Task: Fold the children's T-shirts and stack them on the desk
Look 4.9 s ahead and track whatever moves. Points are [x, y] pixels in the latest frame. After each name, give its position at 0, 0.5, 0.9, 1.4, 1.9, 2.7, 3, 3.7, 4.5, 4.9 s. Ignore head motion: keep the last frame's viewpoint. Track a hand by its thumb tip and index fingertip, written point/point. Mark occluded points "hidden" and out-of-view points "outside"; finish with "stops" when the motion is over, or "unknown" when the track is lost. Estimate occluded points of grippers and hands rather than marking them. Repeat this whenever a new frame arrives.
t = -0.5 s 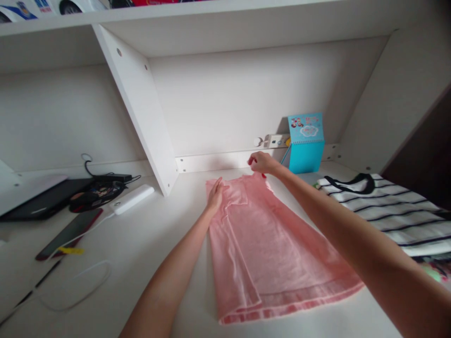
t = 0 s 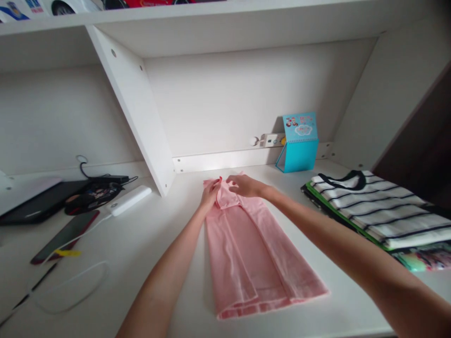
pink T-shirt: [250, 244] [250, 242] [247, 244] [246, 246] [248, 245] [253, 259] [268, 274] [247, 227] [287, 248] [276, 242]
left hand: [219, 184]/[220, 179] [215, 190]/[218, 184] [215, 187]/[212, 179] [221, 189]/[219, 185] [229, 195]/[225, 183] outside/[260, 324] [223, 300]/[224, 300] [213, 206]/[215, 200] [216, 203]/[229, 195] [283, 310]/[296, 299]
right hand: [232, 190]/[228, 186] [246, 173]/[251, 180] [246, 179]/[250, 177] [246, 177]/[248, 175] [252, 223]/[246, 203] outside/[299, 312] [340, 275]/[322, 273] [261, 198]/[259, 191] [306, 314]/[277, 296] [291, 225]/[277, 218]

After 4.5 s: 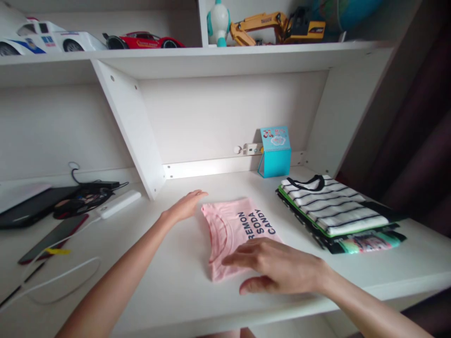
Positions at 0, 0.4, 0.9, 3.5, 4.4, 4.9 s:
pink T-shirt: [240, 232] [244, 236] [242, 244] [296, 192] [176, 234] [127, 251]
pile of assorted children's T-shirts: [333, 211] [333, 211] [333, 211] [327, 215] [167, 227] [166, 229]
left hand: [197, 204]/[209, 198] [240, 284]/[251, 276] [210, 237]/[215, 229] [170, 252]/[177, 247] [133, 234]/[134, 223] unknown
right hand: [245, 275]/[229, 266] [259, 222]/[250, 217] [270, 232]/[276, 237] [321, 164]/[316, 175] [203, 226]/[197, 210] [206, 221]/[204, 220]

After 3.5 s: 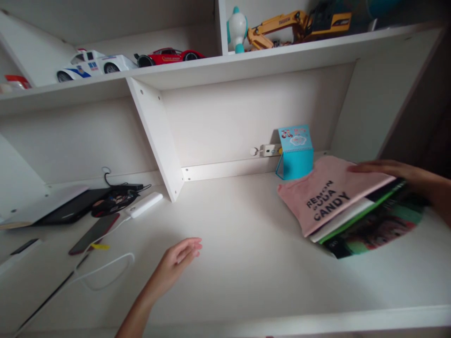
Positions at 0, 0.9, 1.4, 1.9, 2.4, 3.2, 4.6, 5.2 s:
pink T-shirt: [330, 192] [204, 232] [159, 246] stops
dark grey CHINA T-shirt: hidden hidden hidden [149, 135] [211, 187] [211, 200] [336, 197] [274, 174]
pile of assorted children's T-shirts: [363, 218] [190, 225] [190, 227] [196, 225] [196, 227] [195, 227] [164, 210] [171, 211]
left hand: [198, 249]/[202, 245] [162, 231]/[162, 221] unknown
right hand: [353, 162]/[347, 174] [224, 226]/[217, 210] [228, 221]/[225, 220] [233, 238]/[224, 227] [242, 208]/[240, 210] [218, 188]/[217, 189] [347, 137]/[354, 140] [304, 133]/[311, 136]

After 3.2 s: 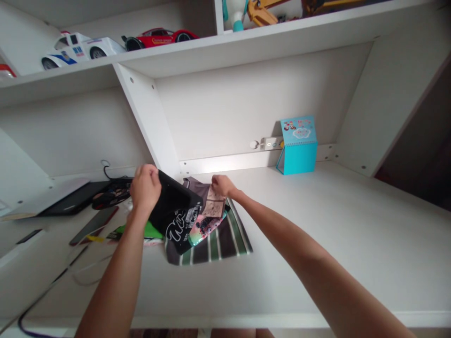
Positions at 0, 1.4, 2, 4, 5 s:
dark grey CHINA T-shirt: [206, 196] [336, 199] [268, 172] [276, 203] [259, 226]
pile of assorted children's T-shirts: [187, 225] [156, 206] [159, 209] stops
left hand: [154, 174]/[158, 173] [172, 201]/[176, 189] [254, 209]/[253, 203] unknown
right hand: [215, 184]/[213, 184] [355, 131]/[363, 134] [306, 126]/[314, 130] [307, 262]/[287, 247] [312, 236]/[312, 238]

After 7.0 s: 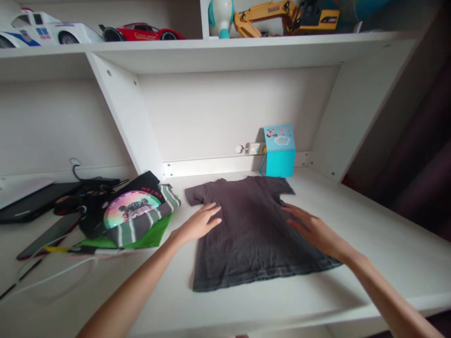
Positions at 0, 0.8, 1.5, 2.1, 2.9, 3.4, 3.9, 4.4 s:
dark grey CHINA T-shirt: [250, 230] [250, 227] [246, 230] [259, 232] [260, 236] [258, 237] [254, 236] [249, 240]
left hand: [220, 224]/[221, 211] [195, 195]/[192, 190] [188, 186]/[189, 180] unknown
right hand: [289, 226]/[281, 213] [192, 288]/[192, 281] [205, 282]/[202, 274] [250, 281]/[239, 277] [227, 245]/[223, 221] [277, 190]/[283, 191] [263, 179]/[261, 177] [242, 207]/[242, 199]

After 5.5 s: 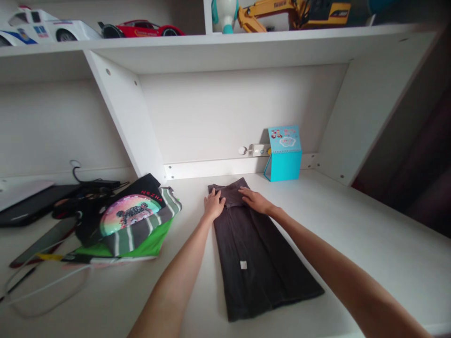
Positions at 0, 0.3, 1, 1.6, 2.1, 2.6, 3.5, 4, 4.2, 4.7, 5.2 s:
dark grey CHINA T-shirt: [254, 249] [253, 249] [249, 247] [250, 251] [248, 259] [253, 262] [244, 231] [243, 227] [243, 227] [249, 186] [240, 240]
left hand: [224, 198]/[221, 191] [231, 199]/[226, 191] [230, 200]/[223, 191] [257, 249]/[254, 225] outside/[249, 313] [226, 306]/[239, 301] [224, 207]/[224, 204] [216, 203]/[216, 196] [217, 205]/[217, 202] [214, 178]/[214, 168] [221, 218]/[223, 210]
right hand: [243, 198]/[237, 191] [237, 201]/[235, 194] [261, 261]/[252, 229] outside/[275, 279] outside/[284, 290] [324, 282]/[309, 275] [253, 205]/[252, 202] [255, 199]/[255, 192] [254, 202]/[254, 197] [280, 174]/[282, 170] [252, 223]/[239, 215]

